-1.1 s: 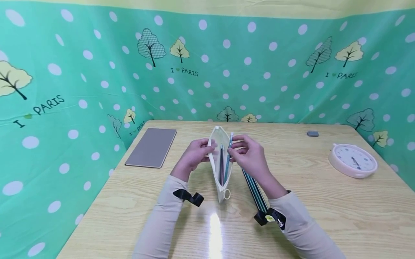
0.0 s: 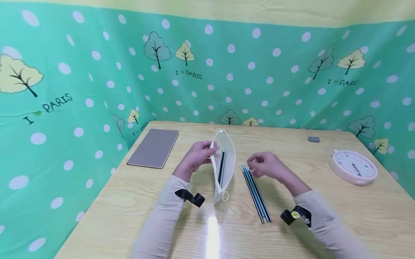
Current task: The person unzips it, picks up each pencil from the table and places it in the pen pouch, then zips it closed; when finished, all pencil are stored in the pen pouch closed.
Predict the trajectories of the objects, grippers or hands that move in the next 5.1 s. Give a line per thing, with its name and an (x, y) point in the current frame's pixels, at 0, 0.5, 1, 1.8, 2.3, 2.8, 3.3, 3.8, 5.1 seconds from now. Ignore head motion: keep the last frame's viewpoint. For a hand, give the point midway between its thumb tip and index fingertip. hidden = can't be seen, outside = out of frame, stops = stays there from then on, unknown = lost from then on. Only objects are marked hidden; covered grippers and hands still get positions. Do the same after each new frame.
dark striped pencil: (259, 194) (259, 195) (258, 168) (237, 152) (232, 154) (229, 158) (226, 162) (224, 162) hidden
right hand: (247, 163) (251, 178) (251, 150) (242, 134) (234, 139) (227, 145) (223, 152) (224, 151) (248, 178)

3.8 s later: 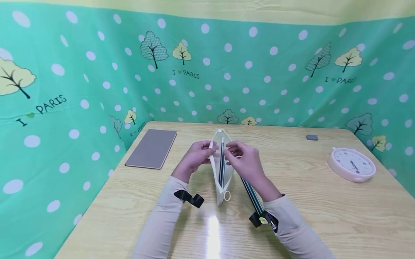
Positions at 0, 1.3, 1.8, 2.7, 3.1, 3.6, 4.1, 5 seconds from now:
light blue pencil: (254, 193) (260, 192) (257, 158) (232, 154) (232, 155) (224, 161) (225, 161) hidden
right hand: (223, 151) (247, 177) (252, 137) (233, 137) (231, 140) (222, 149) (223, 150) (239, 163)

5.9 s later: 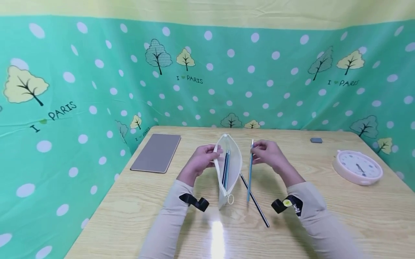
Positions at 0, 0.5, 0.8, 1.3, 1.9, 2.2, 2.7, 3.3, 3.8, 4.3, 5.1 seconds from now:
light blue pencil: (250, 171) (252, 155) (250, 152) (247, 156) (236, 162) (235, 163) (234, 165) (235, 165) (228, 164) stops
dark striped pencil: (255, 201) (255, 201) (255, 201) (255, 201) (255, 201) (255, 201) (255, 201) (255, 201) (255, 201) (252, 200) (255, 158)
right hand: (250, 150) (256, 135) (259, 132) (252, 134) (235, 147) (233, 149) (232, 151) (235, 151) (249, 145) (243, 186) (258, 143)

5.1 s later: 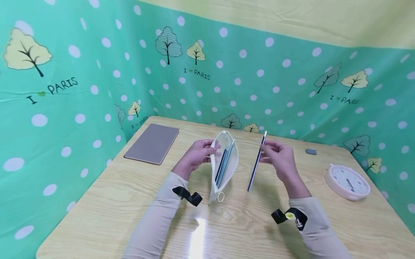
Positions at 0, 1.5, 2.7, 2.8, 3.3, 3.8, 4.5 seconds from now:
translucent white zip pen pouch: (224, 165) (223, 165) (237, 174) (240, 170) (245, 152) (238, 159) (248, 158)
dark striped pencil: (257, 161) (226, 160) hidden hidden hidden hidden hidden
left hand: (216, 147) (216, 146) (219, 157) (218, 167) (229, 166) (220, 157) (227, 159)
right hand: (259, 147) (235, 146) (247, 155) (251, 152) (260, 146) (252, 149) (227, 155)

